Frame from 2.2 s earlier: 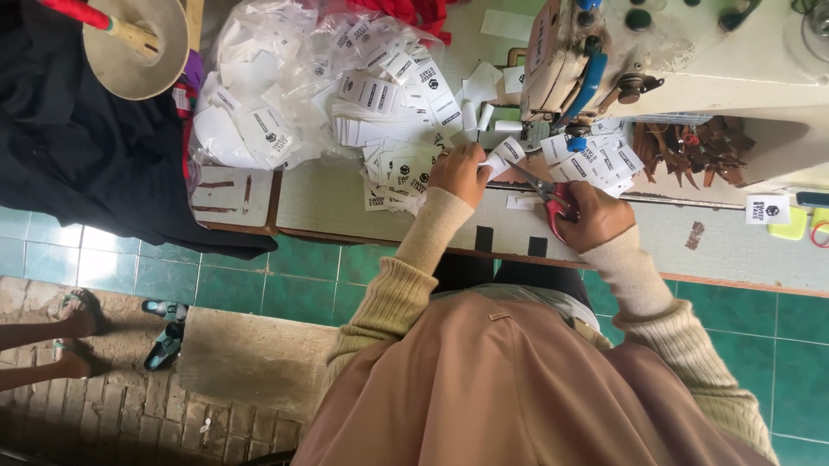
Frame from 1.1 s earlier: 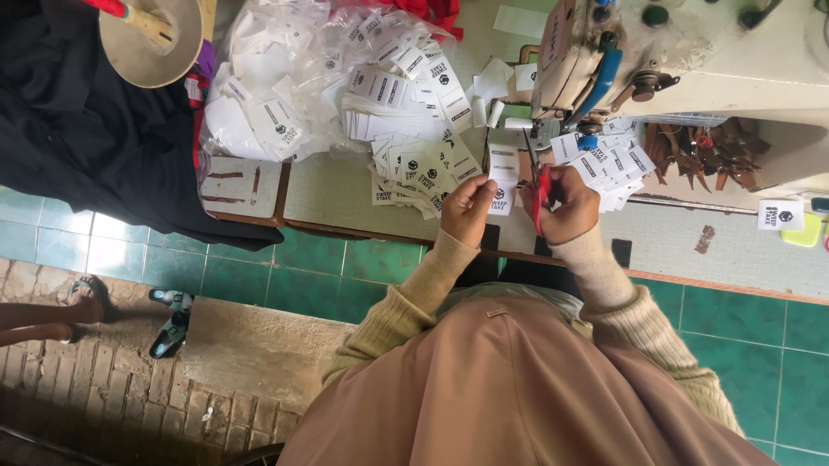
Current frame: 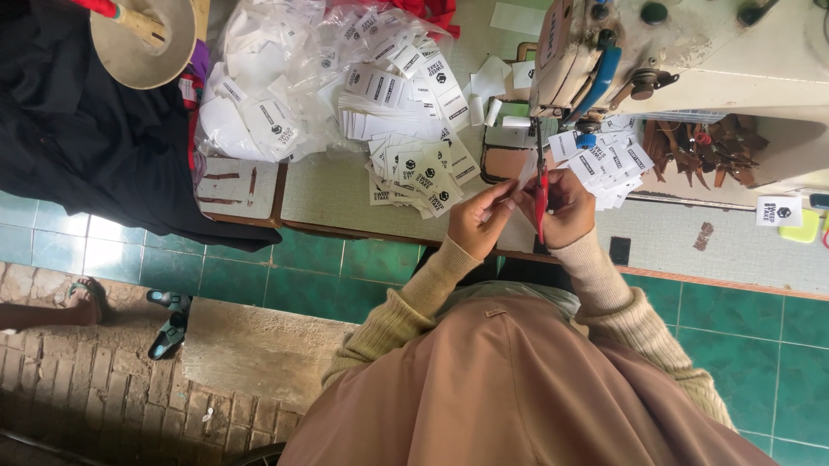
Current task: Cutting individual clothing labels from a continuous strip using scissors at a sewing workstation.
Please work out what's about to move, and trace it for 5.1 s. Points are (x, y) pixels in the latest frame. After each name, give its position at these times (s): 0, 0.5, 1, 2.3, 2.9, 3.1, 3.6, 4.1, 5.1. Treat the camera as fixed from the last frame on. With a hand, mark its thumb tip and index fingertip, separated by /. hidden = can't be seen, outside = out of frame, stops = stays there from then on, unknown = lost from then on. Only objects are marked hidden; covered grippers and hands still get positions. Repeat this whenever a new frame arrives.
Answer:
red-handled scissors: (541, 184) (544, 184) (543, 181) (564, 224) (558, 224) (556, 223) (556, 224) (554, 225) (579, 206)
white printed clothing label: (523, 176) (523, 181) (518, 184) (503, 165) (511, 178) stops
left hand: (512, 201)/(514, 180) (508, 202)/(511, 185) (488, 164)/(496, 143) (498, 179)/(504, 165) (504, 186)/(510, 171) (504, 187)/(511, 171) (505, 188)/(512, 172) (510, 195)/(515, 177) (505, 193)/(518, 177)
right hand: (515, 194)/(533, 186) (524, 193)/(538, 186) (528, 191)/(542, 184) (555, 237)/(562, 233) (548, 241)/(555, 233) (546, 240)/(554, 232) (550, 241)/(557, 236) (547, 240)/(555, 237) (578, 222)/(596, 220)

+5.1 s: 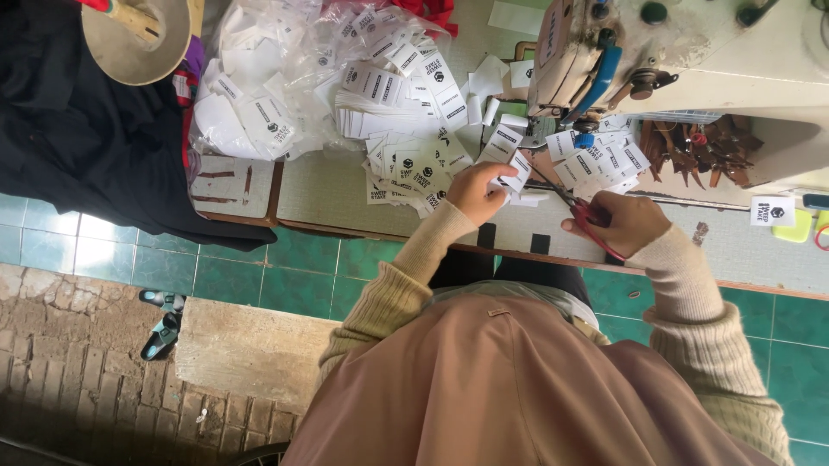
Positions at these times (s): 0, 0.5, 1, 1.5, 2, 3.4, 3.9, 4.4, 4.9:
red-handled scissors: (575, 205) (579, 202) (593, 194) (541, 199) (539, 199) (562, 208) (562, 210) (559, 211) (555, 211)
white printed clothing label: (509, 179) (430, 155) hidden hidden hidden hidden hidden hidden hidden
white printed clothing label: (496, 151) (496, 151) (496, 152) (500, 153) (503, 151) (517, 162) stops
left hand: (501, 192)/(515, 176) (429, 152)/(439, 139) (490, 173)/(478, 153) (487, 175)/(482, 153) (488, 175)/(492, 148) (506, 173)/(512, 152) (510, 177)/(513, 153) stops
right hand: (574, 221)/(592, 219) (565, 217)/(606, 222) (574, 210)/(618, 215) (541, 213)/(561, 205) (543, 217)/(564, 204) (553, 223)/(560, 218) (555, 226)/(561, 222) (552, 225)/(559, 224) (546, 224)/(554, 224)

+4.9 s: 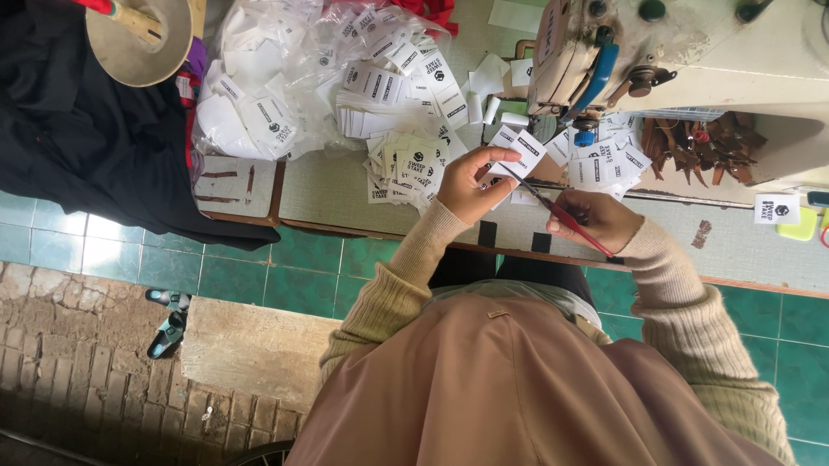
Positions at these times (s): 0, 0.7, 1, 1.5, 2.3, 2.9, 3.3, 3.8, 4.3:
red-handled scissors: (556, 210) (554, 211) (575, 207) (569, 206) (598, 192) (584, 196) (597, 193) (566, 202) (578, 216)
white printed clothing label: (516, 164) (520, 168) (503, 169) (513, 179) (455, 149) hidden hidden hidden hidden
white printed clothing label: (497, 144) (497, 144) (497, 144) (497, 144) (497, 144) (499, 153) (498, 154) (497, 155) (504, 172)
left hand: (511, 181)/(517, 157) (516, 190)/(524, 161) (501, 190)/(511, 162) (506, 197)/(523, 182) (465, 148)/(453, 144) (488, 165)/(479, 154) (487, 168)/(481, 145) (483, 159)/(478, 140) (492, 179)/(506, 171)
right hand: (547, 223)/(556, 222) (548, 223)/(557, 224) (568, 223)/(587, 223) (556, 223)/(597, 226) (583, 207)/(624, 209) (568, 214)/(610, 208) (582, 208)/(627, 208) (558, 218)/(577, 211) (572, 231)/(580, 221)

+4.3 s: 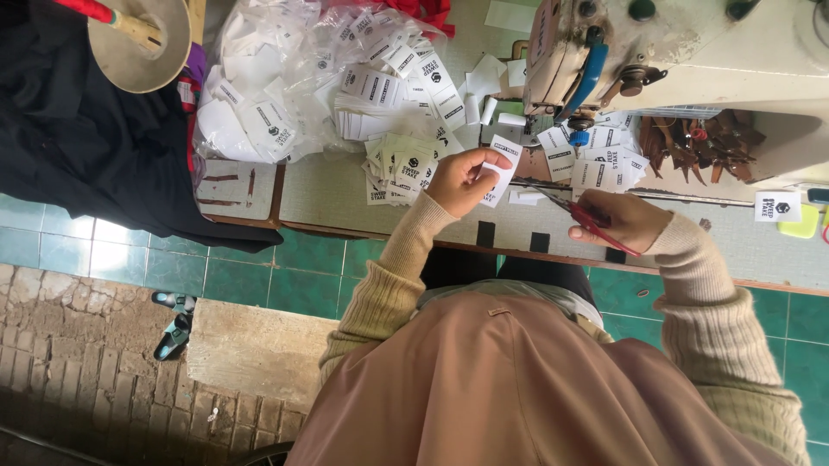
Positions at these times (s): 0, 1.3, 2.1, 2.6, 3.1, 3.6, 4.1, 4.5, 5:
red-handled scissors: (578, 215) (566, 214) (559, 214) (558, 215) (559, 215) (593, 195) (571, 197) (604, 183) (592, 179)
white printed clothing label: (497, 171) (505, 184) (504, 184) (505, 186) (504, 185) (523, 176) (463, 163) (438, 141) hidden
left hand: (490, 179)/(504, 170) (507, 198)/(518, 180) (508, 197)/(517, 181) (510, 198)/(519, 182) (508, 199)/(520, 181) (516, 183)/(532, 182) (460, 158)/(469, 151) (434, 146)/(442, 137) (523, 199)/(523, 185)
right hand: (571, 230)/(580, 220) (561, 235)/(569, 222) (554, 232)/(561, 223) (550, 232)/(559, 224) (552, 232)/(566, 227) (582, 211)/(614, 216) (558, 215)/(596, 217) (591, 196)/(628, 205) (578, 196)/(615, 201)

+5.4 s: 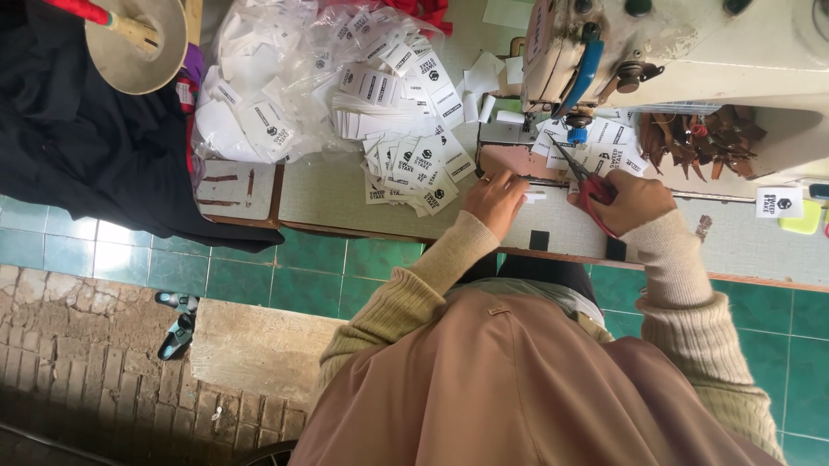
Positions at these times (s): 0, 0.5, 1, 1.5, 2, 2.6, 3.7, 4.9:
red-handled scissors: (587, 183) (583, 188) (581, 187) (582, 188) (570, 193) (532, 207) (538, 198) (546, 200)
white printed clothing label: hidden hidden hidden hidden hidden (432, 173) (467, 173) (470, 168)
small white paper scrap: (531, 195) (528, 190) (490, 119) (471, 114) stops
left hand: (516, 197)/(521, 192) (513, 191)/(518, 189) (478, 128)/(483, 126) (465, 131)/(468, 125) (446, 160)/(441, 163) (425, 168)/(424, 151) (454, 180)/(471, 160) (461, 183)/(458, 169)
right hand: (575, 195)/(608, 199) (582, 207)/(606, 201) (579, 206)/(604, 202) (581, 207)/(604, 201) (570, 213)/(591, 204) (527, 226)/(546, 214) (540, 212)/(562, 206) (549, 221)/(574, 213)

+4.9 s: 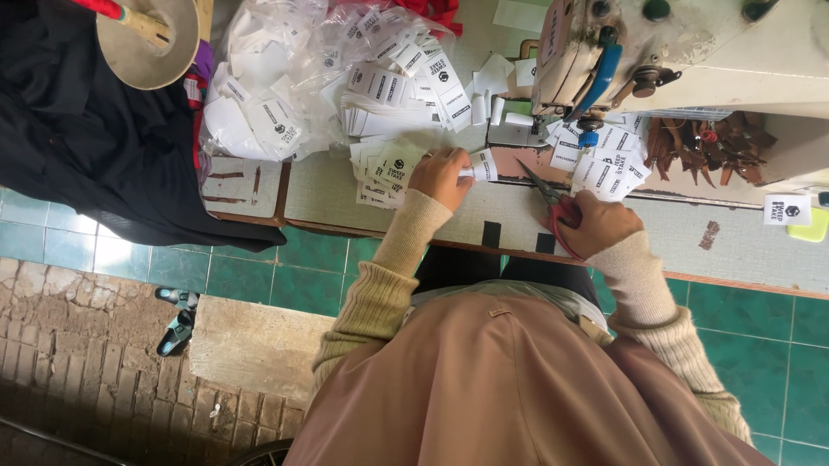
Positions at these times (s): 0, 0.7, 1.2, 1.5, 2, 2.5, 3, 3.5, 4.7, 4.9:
red-handled scissors: (553, 201) (546, 207) (552, 184) (555, 192) (573, 221) (567, 218) (562, 219) (562, 219) (592, 206) (587, 197)
white printed clothing label: (477, 167) (482, 165) (516, 205) (505, 180) (501, 173) (506, 184) (506, 186) (510, 188) (507, 179) (505, 175)
left hand: (467, 182)/(465, 168) (484, 167)/(474, 130) (515, 207)/(506, 152) (497, 186)/(506, 178) (502, 188)/(518, 168) (506, 200)/(524, 175) (504, 204)/(520, 177) (506, 206)/(522, 179) (502, 198)/(520, 178) (501, 195)/(518, 175)
right hand: (556, 221)/(581, 214) (532, 225)/(550, 218) (527, 196)/(546, 188) (539, 207)/(558, 195) (568, 238)/(576, 230) (563, 239)/(571, 228) (557, 240)/(567, 229) (558, 240)/(566, 232) (587, 225)/(605, 227) (582, 225)/(597, 211)

